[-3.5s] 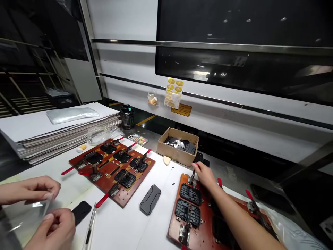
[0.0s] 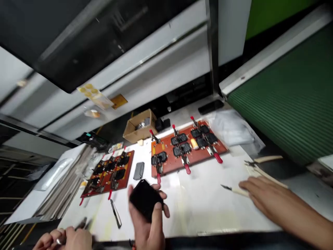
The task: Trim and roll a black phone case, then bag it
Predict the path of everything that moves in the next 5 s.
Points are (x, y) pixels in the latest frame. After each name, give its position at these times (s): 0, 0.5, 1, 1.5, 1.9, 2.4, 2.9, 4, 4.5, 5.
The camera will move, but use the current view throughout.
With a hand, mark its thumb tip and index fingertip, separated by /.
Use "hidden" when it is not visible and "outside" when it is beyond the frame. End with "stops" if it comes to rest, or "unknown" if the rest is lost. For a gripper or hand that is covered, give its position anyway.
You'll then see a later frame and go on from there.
black phone case: (146, 200) (172, 206) (196, 211) (214, 234) (215, 234) (219, 240) outside (212, 232) (214, 236) outside
cream-handled craft knife: hidden hidden (230, 226) outside (226, 247) (227, 229) (240, 229) (226, 221) (226, 247) (231, 203)
left hand: (157, 199)/(131, 186) (107, 115)/(89, 111) (205, 229)/(192, 199) outside/(207, 214) (214, 249)/(208, 210) outside/(214, 216) outside/(223, 223) (215, 245)/(207, 209) outside/(210, 214) outside/(221, 225)

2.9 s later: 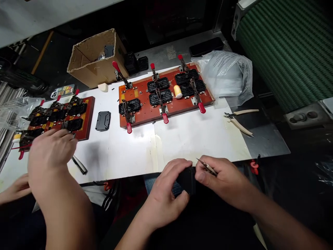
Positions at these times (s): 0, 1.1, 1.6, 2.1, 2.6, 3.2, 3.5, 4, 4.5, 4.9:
black phone case: (186, 181) (176, 170) (177, 172) (183, 184) (165, 150) (169, 145) stops
cream-handled craft knife: (208, 168) (197, 163) (193, 183) (206, 148) (202, 129) (200, 130) stops
small yellow roller: (178, 92) (178, 92) (178, 92) (178, 92) (178, 92) (178, 119) (178, 142) (174, 130) (175, 129) (181, 126)
left hand: (183, 192)/(193, 165) (180, 180)/(179, 155) (177, 188)/(181, 159) (185, 196)/(192, 166) (170, 148)/(161, 133) (175, 161)/(167, 133) (178, 158)/(167, 132) (177, 156)/(168, 133) stops
right hand: (191, 171)/(203, 181) (199, 170)/(187, 158) (198, 187)/(182, 175) (205, 149)/(196, 141) (202, 126)/(197, 119) (173, 123)/(173, 115) (178, 144)/(174, 139) (172, 135)/(174, 133) (171, 134)/(175, 132) (174, 131)/(181, 128)

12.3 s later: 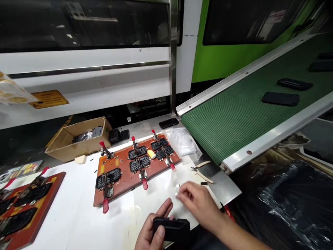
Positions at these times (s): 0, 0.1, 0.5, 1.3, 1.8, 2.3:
black phone case: hidden hidden (167, 230) (156, 222) (172, 222) (171, 225)
small clear plastic bag: (176, 191) (167, 202) (163, 209) (171, 213) (176, 213) (183, 224)
right hand: (179, 190)/(181, 194) (172, 209)/(172, 214) (177, 207)/(176, 217) (176, 233)/(174, 240) (174, 236)/(172, 244) (178, 241)/outside

